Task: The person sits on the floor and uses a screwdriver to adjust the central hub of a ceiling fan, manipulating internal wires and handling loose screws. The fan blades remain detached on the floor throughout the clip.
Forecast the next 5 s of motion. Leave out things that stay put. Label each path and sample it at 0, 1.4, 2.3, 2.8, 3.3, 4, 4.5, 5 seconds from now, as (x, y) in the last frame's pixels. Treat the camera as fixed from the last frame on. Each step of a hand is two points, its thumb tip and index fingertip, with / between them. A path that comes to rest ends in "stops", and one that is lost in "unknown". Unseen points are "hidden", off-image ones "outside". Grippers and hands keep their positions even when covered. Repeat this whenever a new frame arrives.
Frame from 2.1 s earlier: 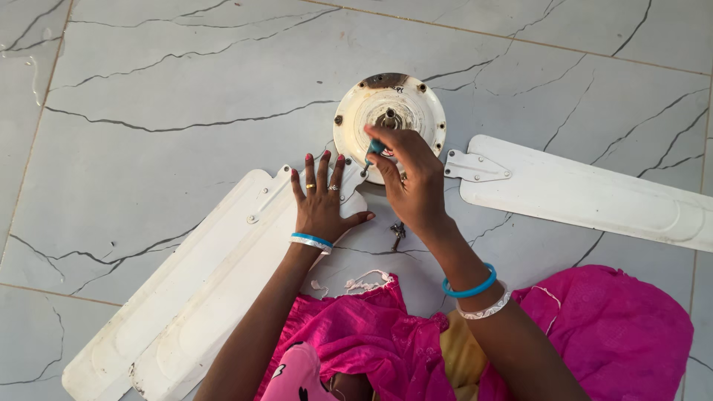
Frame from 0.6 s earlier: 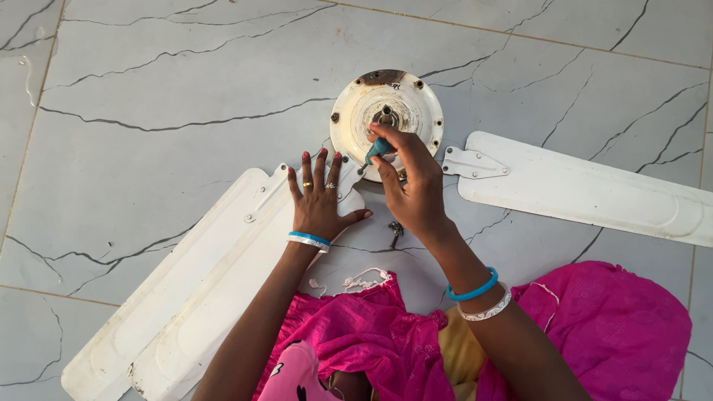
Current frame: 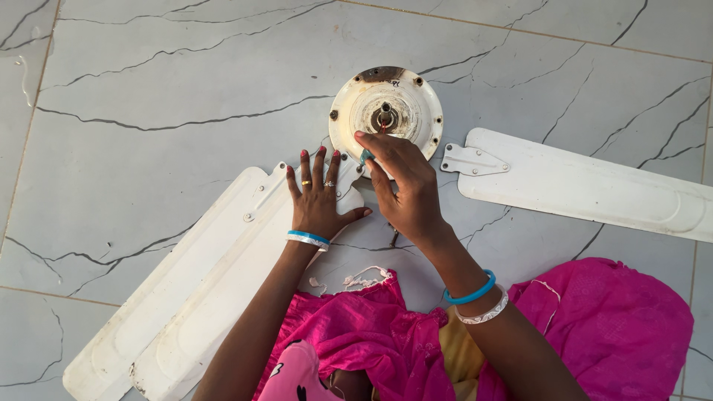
teal-handled screwdriver: (365, 157) (378, 152) (364, 144) (354, 136) (378, 149) (416, 189) stops
right hand: (367, 163)/(360, 135) (382, 155)/(385, 123) (366, 148)/(370, 116) (357, 139)/(352, 104) (383, 156)/(379, 120) (421, 215)/(394, 203) (349, 167)/(347, 152) (340, 165)/(344, 151)

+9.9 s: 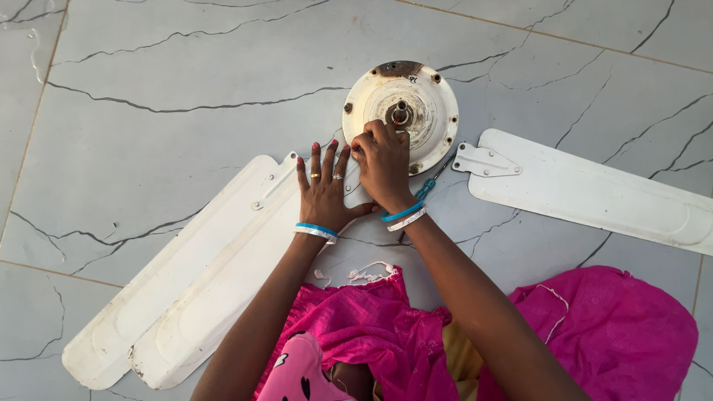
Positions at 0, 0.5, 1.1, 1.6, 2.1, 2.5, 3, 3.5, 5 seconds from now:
right hand: (351, 154)/(354, 149) (352, 157)/(355, 149) (354, 160)/(353, 146) (351, 161)/(354, 144) (356, 157)/(356, 150) (412, 153)/(410, 149) (360, 166)/(368, 153) (360, 162)/(362, 155) (365, 167)/(364, 157)

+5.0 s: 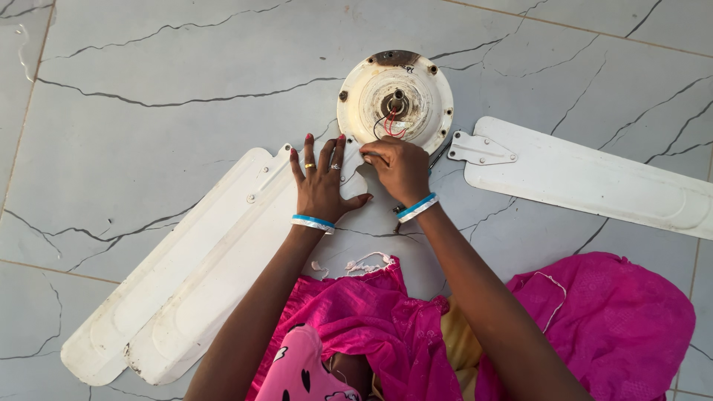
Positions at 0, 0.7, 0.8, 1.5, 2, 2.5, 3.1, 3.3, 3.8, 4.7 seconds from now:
white fan blade with chipped tip: (243, 268) (243, 267) (244, 269) (243, 268) (244, 268) (244, 268) (245, 268) (244, 268) (245, 269) (224, 281)
small dark screw: (363, 155) (364, 154) (365, 156) (364, 155) (364, 156) (364, 155) (365, 156) (365, 155) (369, 159) (418, 165)
left hand: (369, 202)/(340, 137) (370, 203)/(340, 137) (371, 202)/(340, 137) (370, 202)/(340, 137) (371, 203)/(340, 138) (370, 202)/(340, 138) (372, 209)/(339, 139) (369, 206)/(338, 138) (370, 210)/(342, 143) (349, 209)/(320, 146)
right hand: (362, 157)/(361, 147) (362, 163)/(369, 147) (359, 159)/(368, 149) (365, 157)/(363, 149) (364, 157)/(367, 151) (362, 159)/(367, 152) (360, 159)/(367, 153) (365, 158)/(367, 152) (368, 166)/(368, 156) (418, 167)/(418, 173)

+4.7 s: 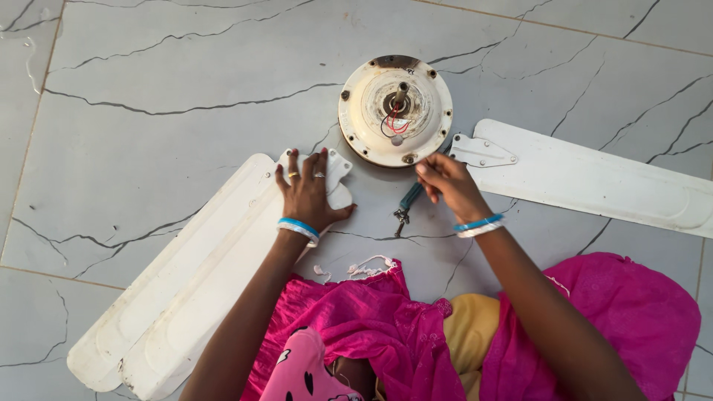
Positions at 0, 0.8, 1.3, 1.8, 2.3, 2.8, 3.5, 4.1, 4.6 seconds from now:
round white fan motor hub: (396, 110) (396, 110) (395, 112) (393, 111) (391, 111) (391, 111) (386, 129) (390, 128) (393, 124)
white fan blade with chipped tip: (230, 283) (225, 268) stops
small dark screw: (420, 167) (413, 225) (426, 218) stops
left hand: (352, 212)/(322, 149) (351, 181)/(343, 138) (377, 192)/(374, 144) (353, 171)/(358, 152) (364, 168)/(356, 160) (345, 152)/(338, 137) (337, 170)/(322, 136) (360, 178)/(354, 169) (387, 216)/(381, 210)
right hand: (420, 169)/(420, 175) (412, 221)/(409, 206) (426, 187)/(419, 156) (435, 162)/(446, 131) (436, 167)/(440, 129) (429, 163)/(446, 119) (432, 167)/(435, 150) (420, 174)/(425, 165) (414, 176)/(419, 166)

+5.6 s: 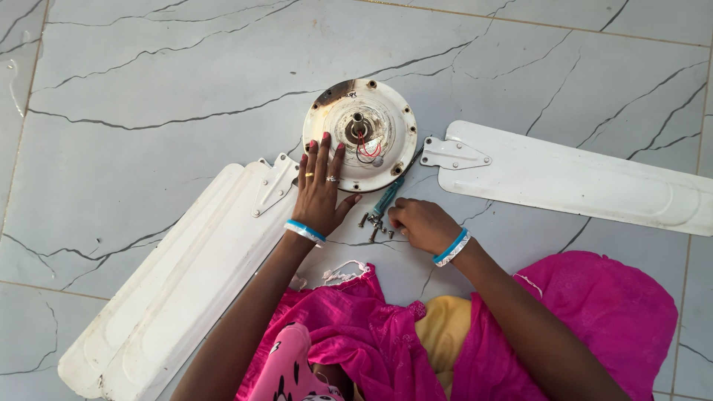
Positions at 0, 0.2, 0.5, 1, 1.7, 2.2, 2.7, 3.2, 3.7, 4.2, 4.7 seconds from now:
left hand: (361, 197)/(339, 143) (360, 198)/(343, 143) (372, 213)/(356, 162) (369, 228)/(357, 163) (374, 232)/(362, 171) (373, 233)/(362, 172) (368, 232)/(363, 173) (358, 216)/(351, 167) (358, 205)/(337, 156) (353, 180)/(339, 141) (368, 151)/(362, 145)
right hand: (402, 232)/(399, 226) (397, 203)/(397, 193) (399, 193)/(405, 145) (384, 212)/(383, 158) (392, 203)/(385, 151) (412, 176)/(407, 151) (393, 193)/(392, 184) (377, 215)/(397, 161) (385, 205)/(384, 186) (380, 202)/(375, 185) (377, 170)/(379, 150)

